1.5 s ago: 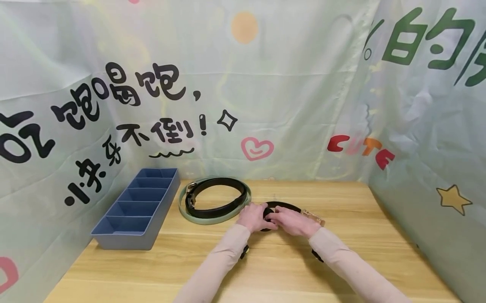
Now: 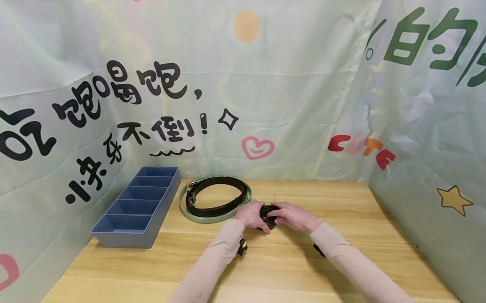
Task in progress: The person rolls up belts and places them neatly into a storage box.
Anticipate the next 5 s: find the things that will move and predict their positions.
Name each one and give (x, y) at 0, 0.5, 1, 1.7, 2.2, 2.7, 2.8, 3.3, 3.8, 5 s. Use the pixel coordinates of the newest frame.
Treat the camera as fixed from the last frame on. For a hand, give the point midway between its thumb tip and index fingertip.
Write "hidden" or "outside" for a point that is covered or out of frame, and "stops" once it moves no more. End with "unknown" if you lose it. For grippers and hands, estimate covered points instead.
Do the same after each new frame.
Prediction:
black belt with gold buckle: (269, 215) (271, 213) (272, 215) (272, 214) (272, 214) (273, 214) (274, 214) (273, 216) (267, 213) (257, 207)
left hand: (272, 221) (275, 219) (274, 216) (273, 215) (277, 217) (269, 216) (267, 215) (267, 218) (272, 215) (258, 207)
right hand: (276, 220) (278, 216) (285, 215) (281, 219) (281, 219) (280, 222) (279, 224) (275, 226) (272, 226) (261, 215)

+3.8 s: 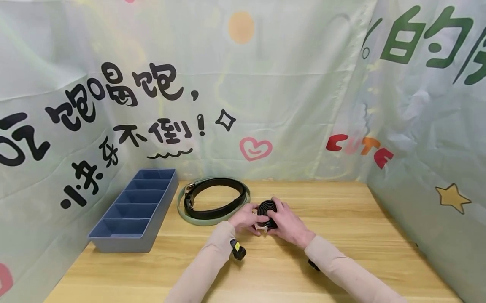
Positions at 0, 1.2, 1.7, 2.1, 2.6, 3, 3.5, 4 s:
black belt with gold buckle: (267, 214) (256, 208) (241, 206) (223, 202) (198, 205) (177, 198) (148, 189) (147, 190)
left hand: (271, 215) (257, 208) (242, 206) (224, 206) (198, 209) (180, 204) (148, 194) (142, 193)
right hand: (272, 227) (260, 216) (247, 212) (228, 211) (203, 214) (187, 210) (166, 231) (144, 244)

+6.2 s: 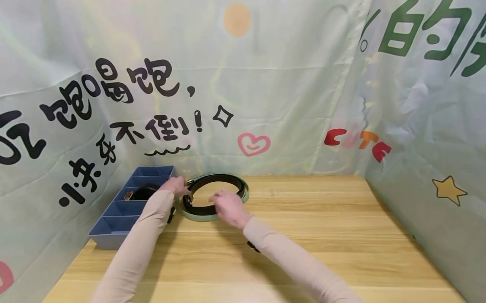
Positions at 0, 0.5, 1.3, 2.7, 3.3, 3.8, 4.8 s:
dark brown belt with dark metal buckle: (214, 194) (215, 195) (225, 184) (288, 204) (301, 201) (301, 201) (322, 209)
left hand: (189, 192) (195, 193) (201, 180) (270, 199) (280, 214) (291, 222) (262, 221)
right hand: (217, 204) (239, 199) (248, 196) (289, 229) (288, 212) (296, 214) (307, 199)

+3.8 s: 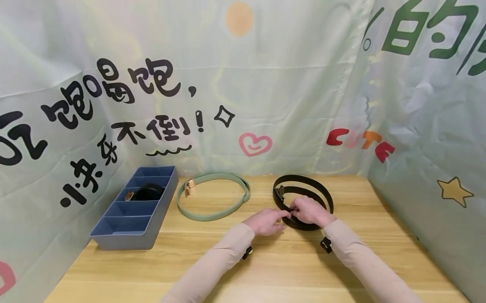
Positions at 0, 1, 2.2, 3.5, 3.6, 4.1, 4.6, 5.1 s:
dark brown belt with dark metal buckle: (303, 202) (324, 210) (322, 207) (319, 207) (319, 206) (317, 206) stops
left hand: (293, 223) (264, 222) (266, 229) (265, 219) (264, 220) (262, 228) stops
right hand: (298, 215) (310, 200) (272, 227) (263, 227) stops

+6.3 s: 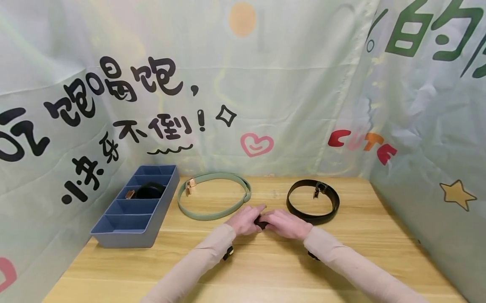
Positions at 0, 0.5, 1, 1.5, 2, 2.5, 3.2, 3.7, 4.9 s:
dark brown belt with dark metal buckle: (310, 205) (307, 205) (306, 205) (305, 204) (302, 205) (299, 204) (298, 204) (296, 204) (293, 204)
left hand: (267, 222) (266, 228) (264, 229) (265, 231) (266, 231) (269, 222) (268, 232) stops

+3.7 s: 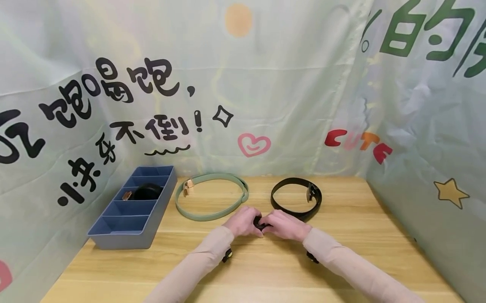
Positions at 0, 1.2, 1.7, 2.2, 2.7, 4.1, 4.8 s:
dark brown belt with dark metal buckle: (293, 204) (290, 204) (287, 205) (285, 204) (284, 204) (291, 206) (309, 216)
right hand: (266, 233) (266, 234) (266, 234) (265, 232) (265, 232) (302, 204) (325, 193)

